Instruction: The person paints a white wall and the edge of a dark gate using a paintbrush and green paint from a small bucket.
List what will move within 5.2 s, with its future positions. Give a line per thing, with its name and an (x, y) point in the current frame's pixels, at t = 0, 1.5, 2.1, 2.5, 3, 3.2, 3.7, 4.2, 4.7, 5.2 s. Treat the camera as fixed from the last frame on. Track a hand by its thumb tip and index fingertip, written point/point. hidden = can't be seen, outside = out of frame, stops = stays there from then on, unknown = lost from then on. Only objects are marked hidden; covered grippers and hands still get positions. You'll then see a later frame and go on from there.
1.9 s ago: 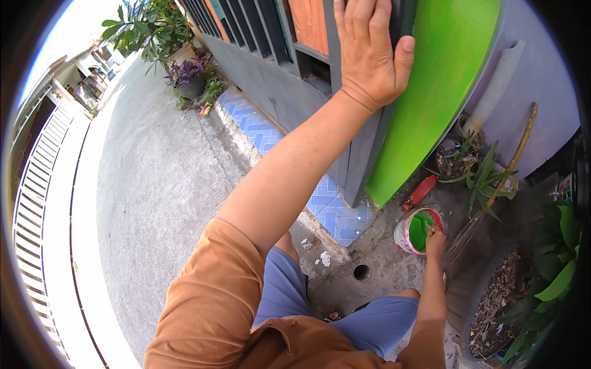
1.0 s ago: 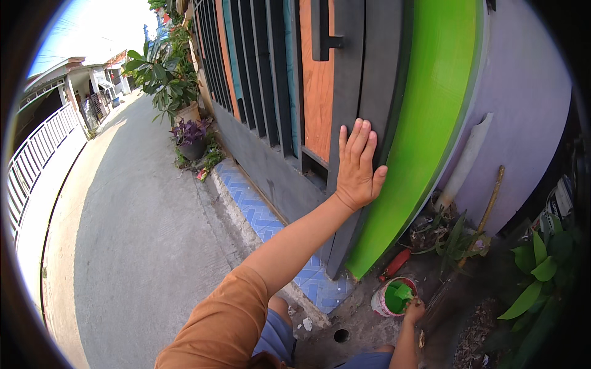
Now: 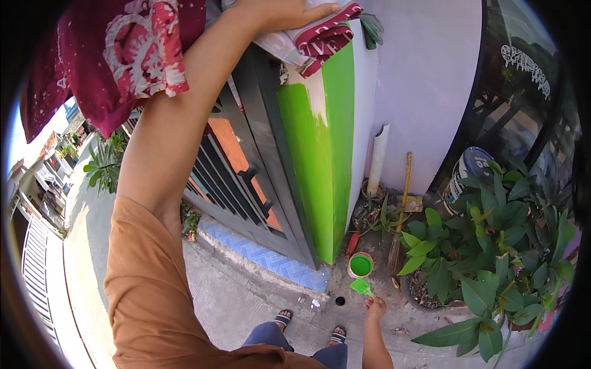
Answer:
green paintbrush: (363, 289) (315, 84) (306, 113) (300, 76) (295, 81) (297, 80) (302, 59) (290, 49) (280, 46) (272, 43)
grey patterned cloth with maroon border: (303, 42) hidden hidden hidden outside outside outside (136, 7) (134, 8) (139, 9)
left hand: (324, 6)/outside (253, 18)/(250, 19) (249, 17)/(247, 19) (247, 17)/(246, 19) (240, 18)/(237, 20) (236, 19)/(234, 21) (213, 26)/(224, 19) (203, 26)/(196, 25) (200, 28)/(197, 27) (204, 28)/(201, 27)
right hand: (377, 295)/(373, 296) (313, 115)/(336, 102) (297, 137)/(319, 128) (293, 114)/(312, 98) (289, 122)/(302, 104) (294, 127)/(309, 107) (306, 101)/(314, 79) (297, 90)/(300, 69) (292, 86)/(289, 69) (281, 83)/(279, 65)

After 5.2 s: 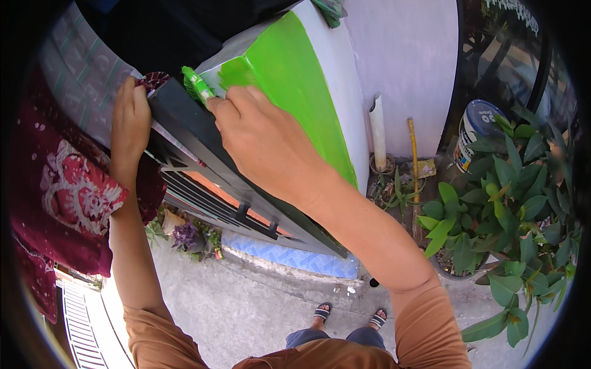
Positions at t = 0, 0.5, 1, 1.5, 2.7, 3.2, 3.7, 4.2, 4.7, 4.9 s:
green paintbrush: (200, 88) (209, 105) (233, 98) (262, 95) (326, 206) (272, 153) (283, 136) (268, 137) (252, 138) (263, 160)
grey patterned cloth with maroon border: (83, 78) (89, 82) (113, 64) (123, 51) hidden hidden hidden hidden hidden hidden
left hand: (137, 88)/(135, 85) (144, 86)/(140, 79) (155, 85)/(153, 81) (163, 80)/(160, 82) (204, 2)/(191, 20) (200, 20)/(180, 43) (213, 30)/(192, 37) (182, 61)/(166, 69) (167, 90)/(156, 92) (165, 93)/(155, 95)
right hand: (228, 132)/(219, 110) (257, 151)/(244, 123) (270, 156)/(269, 124) (286, 157)/(298, 125) (340, 248)/(348, 229) (296, 208)/(303, 181) (297, 186)/(301, 164) (264, 178)/(262, 152) (267, 176)/(261, 155) (280, 201)/(277, 177)

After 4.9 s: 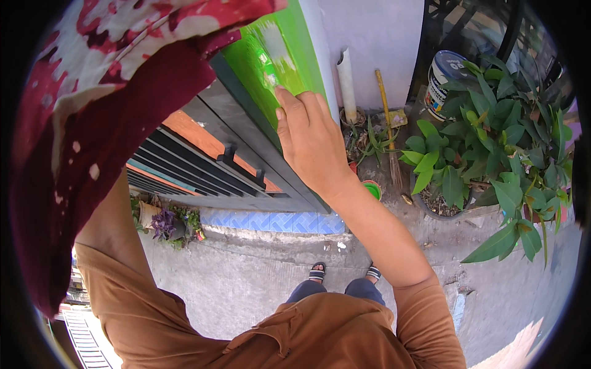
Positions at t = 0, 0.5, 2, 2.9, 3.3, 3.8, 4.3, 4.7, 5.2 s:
green paintbrush: (265, 70) (299, 124) (292, 106) (269, 43) (266, 62) (279, 67) (262, 84) (246, 69) (240, 58)
left hand: (150, 29)/(134, 42) (145, 27)/(130, 38) outside outside outside outside/(123, 4) outside/(106, 13) outside/(113, 10) outside/(112, 8)
right hand: (284, 115)/(281, 85) (304, 158)/(312, 139) (297, 107)/(314, 111) (285, 97)/(288, 74) (280, 97)/(281, 72) (299, 126)/(300, 91) (302, 116)/(289, 98) (278, 96)/(270, 85) (271, 93)/(266, 80)

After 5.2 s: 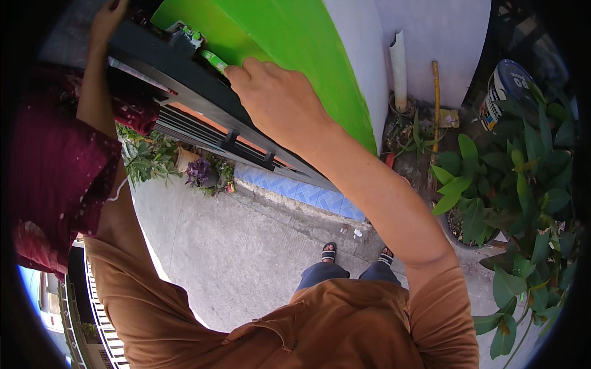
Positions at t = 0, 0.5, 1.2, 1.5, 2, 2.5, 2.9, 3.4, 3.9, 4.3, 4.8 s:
green paintbrush: (214, 61) (215, 62) (237, 57) (339, 130) (413, 169) (402, 182) (398, 199) (398, 196) (399, 193) (398, 194) (404, 191)
grey patterned cloth with maroon border: (66, 42) (67, 43) (69, 46) (85, 8) (80, 21) (73, 46) hidden hidden hidden hidden hidden
left hand: outside/(119, 4) outside outside/(124, 4) outside/(128, 1) outside/(130, 1) (113, 73)/(102, 62) (288, 220)/(286, 214) (341, 264)/(335, 266) (341, 266)/(338, 269) (343, 263)/(339, 267) (339, 258)/(333, 260)
right hand: (250, 96)/(243, 83) (244, 95)/(239, 79) (273, 98)/(267, 75) (368, 165)/(370, 146) (428, 193)/(428, 183) (416, 198)/(416, 191) (406, 210)/(407, 206) (402, 201)/(405, 201) (400, 193)/(401, 196) (398, 195)/(400, 195) (413, 198)/(411, 199)

